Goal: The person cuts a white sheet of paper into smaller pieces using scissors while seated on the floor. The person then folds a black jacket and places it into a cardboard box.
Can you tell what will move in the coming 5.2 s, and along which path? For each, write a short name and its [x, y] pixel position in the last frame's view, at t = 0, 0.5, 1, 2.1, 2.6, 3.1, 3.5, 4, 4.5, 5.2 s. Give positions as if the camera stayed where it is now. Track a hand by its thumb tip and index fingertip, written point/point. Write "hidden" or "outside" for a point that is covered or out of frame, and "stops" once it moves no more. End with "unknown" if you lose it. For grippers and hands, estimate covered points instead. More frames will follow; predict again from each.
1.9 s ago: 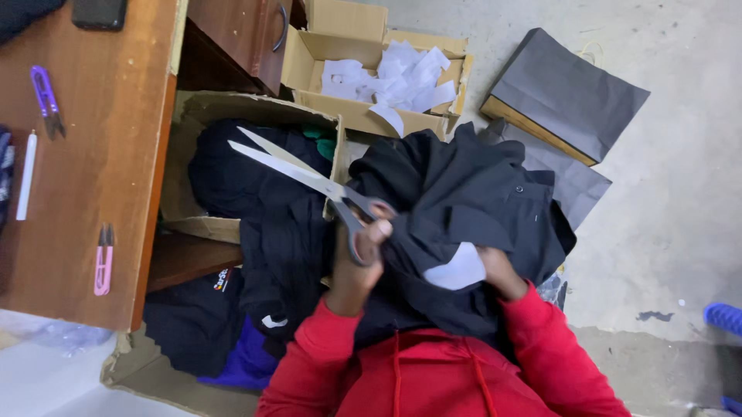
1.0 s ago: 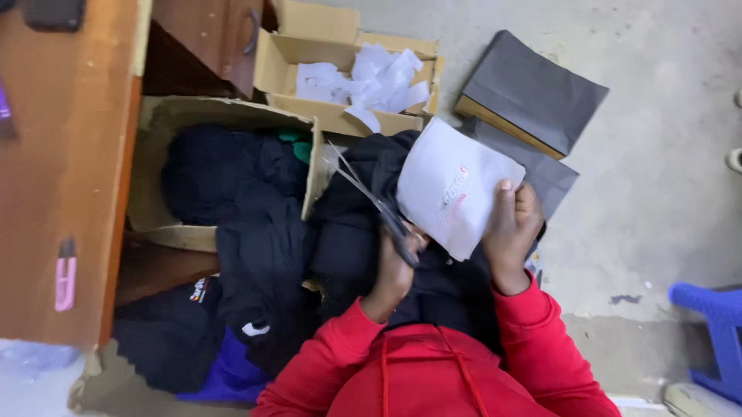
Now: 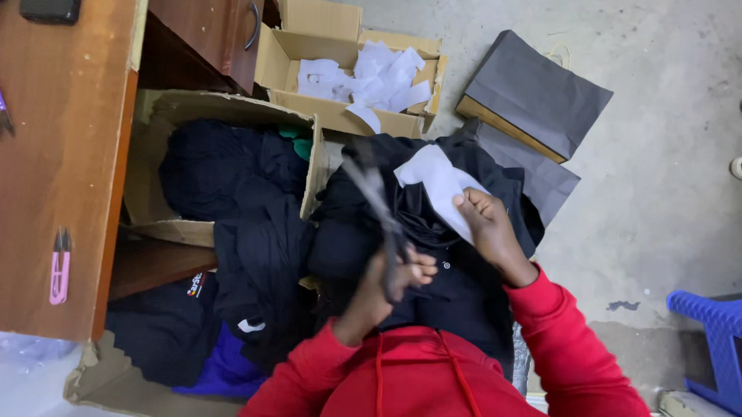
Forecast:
large scissors with dark handles: [380, 211] [402, 171] [354, 172] [423, 283] [422, 286] [437, 266] [442, 261] [442, 250] [436, 247] [406, 274]
white backing paper sheet: [443, 188] [436, 242] [467, 215] [492, 193] [501, 197] [484, 198] [483, 209] [472, 218] [466, 231] [493, 245]
black shirt with logo: [417, 203] [447, 184] [426, 174] [438, 168] [444, 168] [433, 172] [435, 176] [436, 173] [439, 177] [457, 190]
left hand: [427, 277]/[418, 260] [410, 200]/[394, 183] [389, 207]/[366, 183] [407, 336]/[405, 329] [405, 337]/[404, 335] [422, 328]/[413, 315] [435, 314]/[423, 300] [441, 294]/[427, 285] [431, 289]/[420, 276] [372, 283]/[366, 284]
right hand: [458, 203]/[459, 224] [416, 275]/[425, 274] [469, 242]/[475, 265] [507, 203]/[490, 188] [516, 200]/[501, 192] [493, 216]/[476, 203] [487, 232]/[467, 237] [474, 241]/[463, 260] [468, 248]/[458, 267] [465, 254]/[470, 260]

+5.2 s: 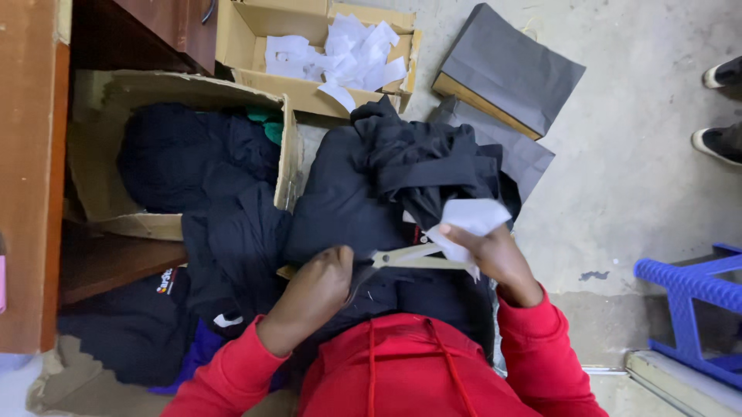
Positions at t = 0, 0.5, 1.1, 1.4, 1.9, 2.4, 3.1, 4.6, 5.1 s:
large scissors with dark handles: [383, 258] [404, 265] [401, 265] [385, 260] [380, 292] [383, 281] [395, 271] [374, 268] [374, 265]
white backing paper sheet: [470, 224] [488, 226] [465, 235] [460, 244] [502, 252] [468, 227] [467, 242] [399, 256] [391, 257]
black shirt with logo: [431, 168] [431, 168] [426, 169] [428, 169] [442, 174] [412, 171] [419, 172] [399, 177] [392, 178]
left hand: [348, 270]/[342, 271] [375, 302]/[373, 285] [379, 306]/[372, 292] [341, 290]/[345, 280] [335, 325]/[340, 308] [367, 334]/[358, 315] [380, 315]/[370, 306] [346, 324]/[341, 313] [346, 322]/[344, 311]
right hand: [442, 234]/[447, 239] [461, 257]/[460, 256] [426, 269]/[433, 259] [466, 247]/[460, 236] [489, 270]/[489, 256] [449, 243]/[449, 214] [442, 259]/[451, 227] [393, 271]/[394, 263] [383, 273]/[380, 268]

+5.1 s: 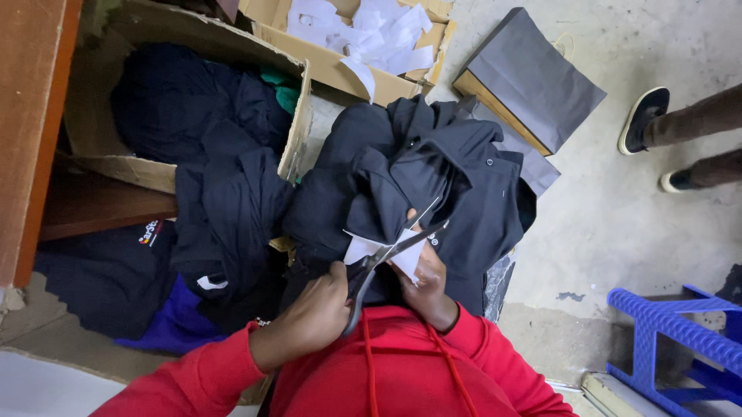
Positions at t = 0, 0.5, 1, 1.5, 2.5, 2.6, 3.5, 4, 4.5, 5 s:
large scissors with dark handles: [380, 256] [382, 249] [371, 161] [154, 234] [223, 169] [255, 167] [339, 180] [391, 201] [354, 177] [276, 135]
white backing paper sheet: [392, 250] [385, 251] [387, 239] [407, 212] [384, 40] stops
black shirt with logo: [412, 171] [412, 169] [417, 163] [240, 174] [230, 228] stops
black shirt with logo: hidden hidden hidden [364, 154] [364, 154] [364, 154] [396, 224] [393, 207] [400, 188] [394, 183]
white backing paper sheet: hidden hidden hidden hidden hidden hidden [395, 214] [423, 242] [429, 241] [444, 195]
left hand: [343, 308]/[343, 297] [342, 298]/[347, 291] [388, 177]/[372, 158] [170, 265]/[141, 246] [251, 204]/[242, 197] [279, 208]/[271, 200] [372, 232]/[364, 204] [400, 274]/[404, 238] [386, 249]/[403, 208] [314, 174]/[292, 161]
right hand: [392, 266]/[389, 260] [391, 260]/[392, 257] [399, 244]/[396, 241] [409, 204]/[407, 195] [369, 34]/[367, 36] [383, 80]/[371, 72] [406, 284]/[394, 287] [405, 213]/[398, 201] [389, 228]/[382, 227] [486, 192]/[482, 199]

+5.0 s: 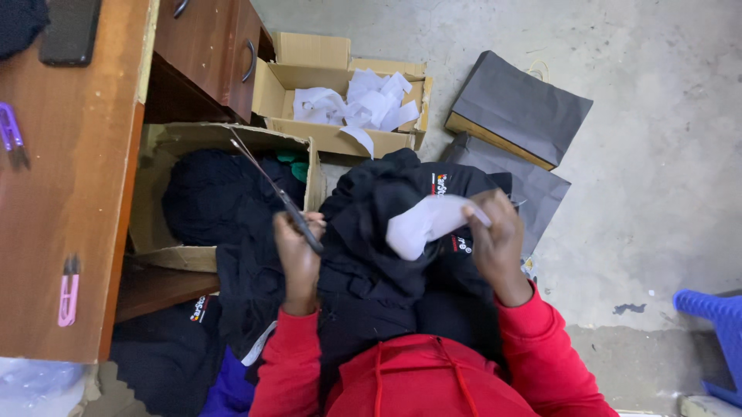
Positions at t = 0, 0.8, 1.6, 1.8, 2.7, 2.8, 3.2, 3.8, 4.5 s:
large scissors with dark handles: [286, 203] [363, 212] [385, 241] [387, 310] [390, 303] [393, 297] [397, 301] [406, 276] [369, 286]
black shirt with logo: [383, 220] [367, 202] [378, 213] [391, 219] [377, 222] [374, 219] [368, 224] [364, 222] [372, 220]
white backing paper sheet: [431, 222] [427, 223] [436, 237] [456, 226] [448, 220] [441, 226] [440, 233] [436, 246] [428, 251]
left hand: [322, 229]/[303, 221] [392, 245]/[377, 236] [412, 281]/[394, 258] [390, 342]/[377, 337] [380, 359]/[369, 349] [385, 356]/[371, 345] [397, 344]/[385, 333] [408, 319]/[394, 312] [346, 328]/[338, 315]
right hand: [465, 212]/[466, 219] [464, 209]/[457, 208] [423, 258]/[417, 262] [451, 248]/[438, 235] [440, 242]/[433, 233] [429, 252]/[420, 240] [425, 270]/[418, 268] [421, 280]/[414, 276] [454, 250]/[438, 243]

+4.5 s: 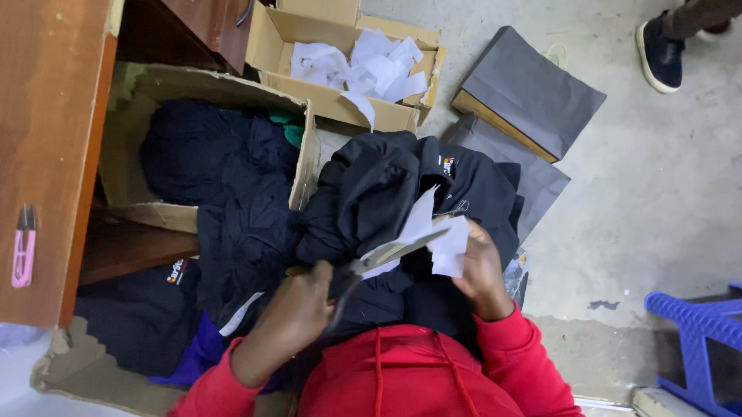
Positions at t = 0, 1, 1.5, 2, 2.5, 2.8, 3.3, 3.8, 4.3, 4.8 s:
large scissors with dark handles: [359, 266] [378, 287] [379, 284] [362, 282] [329, 237] [342, 209] [314, 232] [354, 320] [365, 292] [373, 278]
black shirt with logo: [371, 199] [378, 205] [374, 201] [382, 204] [413, 186] [369, 196] [375, 193] [376, 201] [365, 203] [363, 203]
white backing paper sheet: [427, 237] [442, 261] [426, 269] [440, 277] [437, 239] [409, 245] [418, 257] [438, 237] [423, 251] [415, 258]
left hand: [332, 308]/[325, 294] [356, 337]/[348, 316] [359, 333]/[348, 320] [313, 304]/[323, 296] [348, 292]/[334, 271] [371, 242]/[357, 229] [370, 255]/[357, 248] [327, 362]/[326, 342] [345, 339]/[336, 322] [350, 320]/[345, 308]
right hand: [454, 239]/[437, 229] [438, 274]/[428, 271] [414, 285]/[406, 280] [459, 234]/[426, 245] [428, 262]/[419, 265] [405, 248]/[404, 252] [395, 274]/[397, 262] [421, 264]/[432, 266] [401, 285]/[403, 284] [387, 300]/[392, 306]

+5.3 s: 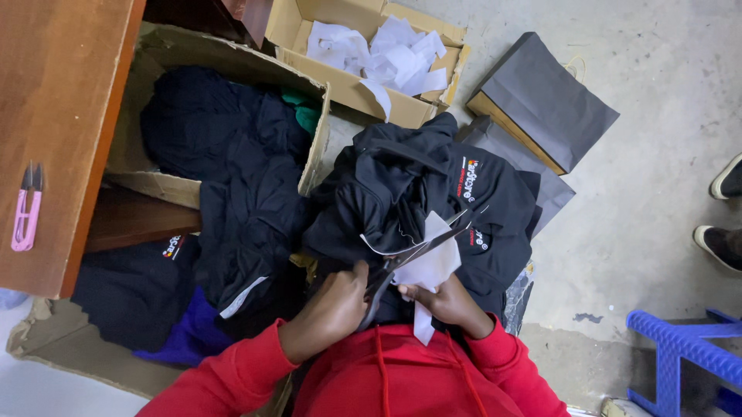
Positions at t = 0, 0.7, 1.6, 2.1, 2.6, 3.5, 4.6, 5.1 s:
large scissors with dark handles: [392, 266] [372, 262] [383, 279] [336, 207] [361, 160] [379, 181] [282, 227] [388, 267]
black shirt with logo: [383, 195] [391, 188] [389, 189] [395, 183] [395, 183] [388, 180] [386, 196] [385, 193]
white backing paper sheet: [429, 264] [435, 281] [417, 286] [444, 274] [446, 92] [422, 53] stops
left hand: [373, 307]/[364, 291] [325, 279]/[329, 274] [345, 328]/[345, 317] [340, 241]/[326, 238] [372, 205]/[363, 192] [389, 221]/[383, 201] [279, 272]/[265, 253] [369, 324]/[361, 312]
right hand: [404, 295]/[405, 299] [435, 272]/[428, 245] [424, 285]/[416, 271] [449, 267]/[437, 259] [450, 63]/[444, 71] [406, 210]/[402, 180] [488, 215]/[482, 207] [441, 224]/[439, 229]

